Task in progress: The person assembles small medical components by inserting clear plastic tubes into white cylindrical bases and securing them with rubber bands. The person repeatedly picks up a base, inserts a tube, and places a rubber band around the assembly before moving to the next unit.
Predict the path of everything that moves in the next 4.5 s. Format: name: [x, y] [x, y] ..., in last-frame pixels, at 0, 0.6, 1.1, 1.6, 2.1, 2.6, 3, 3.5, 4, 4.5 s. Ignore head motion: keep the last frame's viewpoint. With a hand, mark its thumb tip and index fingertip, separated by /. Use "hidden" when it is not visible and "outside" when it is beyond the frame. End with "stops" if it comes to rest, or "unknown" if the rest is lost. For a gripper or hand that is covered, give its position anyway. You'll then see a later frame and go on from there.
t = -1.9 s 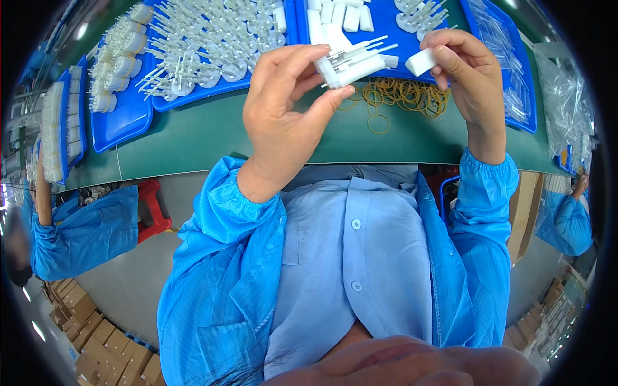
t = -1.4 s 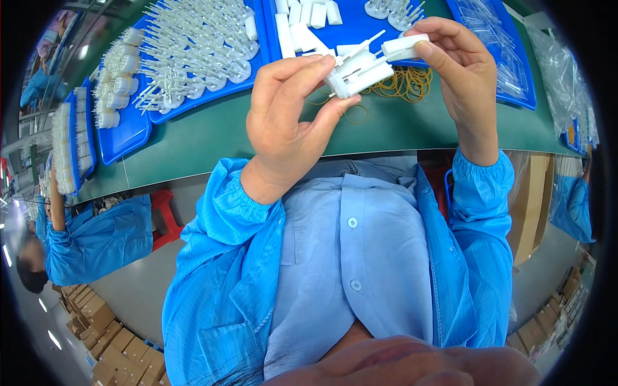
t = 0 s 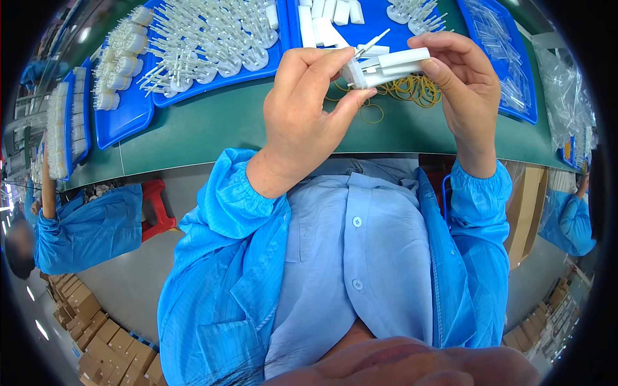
white pronged plastic base: [371, 70] [365, 64] [362, 71] [294, 45] [305, 51] [385, 73] [394, 76] [387, 72] [385, 71] [365, 69]
pair of white plastic sleeves: [404, 61] [393, 61] [376, 68] [308, 45] [317, 51] [398, 83] [406, 84] [399, 80] [401, 83] [379, 82]
pair of white plastic sleeves: hidden hidden hidden hidden [384, 4] [428, 55] [435, 63] [427, 61] [411, 66] [375, 66]
left hand: [363, 92]/[353, 52] [360, 89]/[351, 48] [357, 92]/[348, 49] [297, 72]/[262, 38] [309, 76]/[281, 43] [368, 94]/[364, 54] [374, 94]/[379, 59] [370, 87]/[374, 53] [373, 92]/[372, 54] [355, 94]/[347, 59]
right hand: [429, 62]/[422, 35] [419, 68]/[410, 46] [405, 72]/[397, 59] [360, 10]/[367, 0] [395, 5]/outside [449, 51]/[442, 22] [459, 62]/[453, 41] [451, 60]/[441, 37] [445, 66]/[433, 51] [402, 67]/[394, 55]

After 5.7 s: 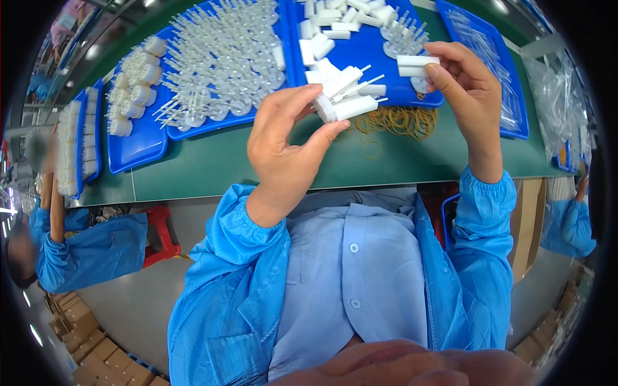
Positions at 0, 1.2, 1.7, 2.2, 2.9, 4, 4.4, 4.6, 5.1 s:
white pronged plastic base: [342, 98] [365, 109] [360, 113] [342, 99] [433, 119] [428, 127] [408, 124] stops
pair of white plastic sleeves: [355, 106] [377, 121] hidden hidden hidden hidden hidden hidden hidden
pair of white plastic sleeves: [416, 66] [405, 105] [373, 114] [347, 111] hidden hidden hidden hidden hidden
clear plastic tube: hidden hidden hidden hidden hidden [470, 136] [464, 127] [459, 128] [450, 129]
left hand: [337, 124]/[319, 87] [358, 130]/[352, 98] [355, 136]/[348, 100] [312, 103]/[322, 81] [425, 127]/[421, 98] [418, 144]/[424, 113] [399, 143]/[398, 110] stops
right hand: [429, 69]/[424, 51] [432, 106]/[419, 95] [399, 110]/[389, 101] [508, 87]/[503, 74] [478, 108]/[481, 94] [487, 141]/[480, 121] [480, 133]/[473, 111] [474, 135]/[472, 111] [461, 139]/[463, 116]

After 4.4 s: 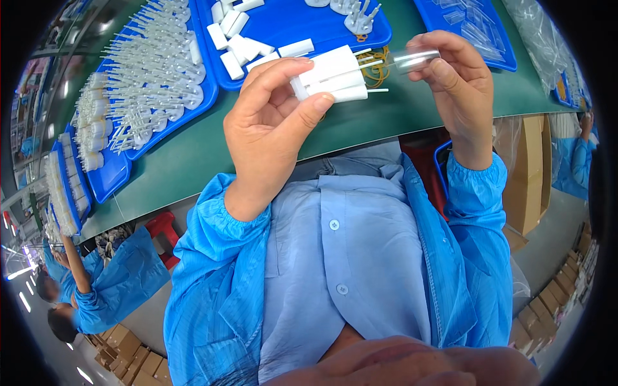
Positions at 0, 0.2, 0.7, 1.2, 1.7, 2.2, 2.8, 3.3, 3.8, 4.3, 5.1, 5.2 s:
white pronged plastic base: [330, 77] [328, 77] [332, 77] [327, 78] [318, 77] [321, 80] [323, 81] [340, 79] [328, 73] [321, 80] [310, 67] [316, 64]
clear plastic tube: [415, 61] [407, 64] [392, 68] [381, 76] [380, 82] [377, 79] [369, 71] [375, 57] [336, 37] [325, 42] hidden hidden
left hand: [326, 103]/[311, 64] [326, 103]/[311, 66] [331, 100]/[317, 64] [338, 104]/[332, 77] [339, 108]/[338, 87] [342, 99]/[332, 83] [337, 91]/[321, 76] [343, 97]/[319, 86] [326, 85]/[312, 89] [289, 80]/[310, 77] [303, 83]/[292, 72] [314, 86]/[286, 67]
right hand: [440, 64]/[423, 39] [430, 68]/[420, 38] [411, 77]/[407, 47] [405, 89]/[407, 69] [405, 94]/[405, 73] [404, 90]/[401, 69] [403, 78]/[394, 56] [402, 52]/[397, 29] [345, 84]/[353, 3] [325, 98]/[320, 14] [378, 25]/outside [445, 4]/outside

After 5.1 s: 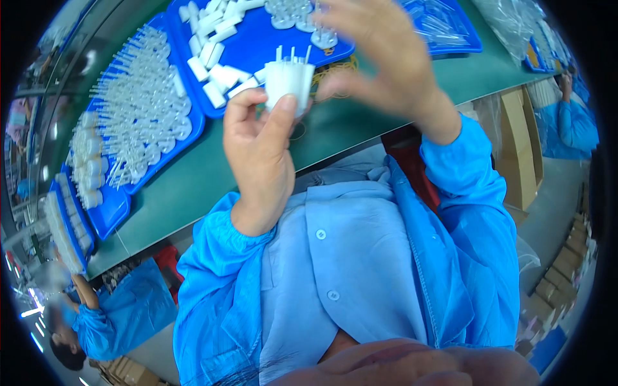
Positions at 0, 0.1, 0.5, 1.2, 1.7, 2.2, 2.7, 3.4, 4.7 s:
white pronged plastic base: [288, 85] [292, 81] [309, 72] [307, 78] [290, 92] [291, 92] [290, 95] stops
clear plastic tube: hidden hidden hidden [379, 50] [361, 44] [342, 65] [337, 78] [336, 85] [291, 67]
left hand: [284, 101]/[272, 91] [293, 101]/[267, 88] [311, 91]/[285, 74] [316, 102]/[289, 76] [301, 119]/[271, 89] [296, 116]/[277, 89] [305, 108]/[295, 92] [317, 117]/[297, 99] [295, 103]/[287, 96]
right hand: [342, 37]/[343, 5] [405, 4]/outside [424, 18]/[417, 7] [404, 42]/[387, 26] [384, 34]/[361, 25] [363, 60]/[344, 47] [359, 71]/[342, 56] [372, 88]/[353, 74] [302, 123]/[281, 43]

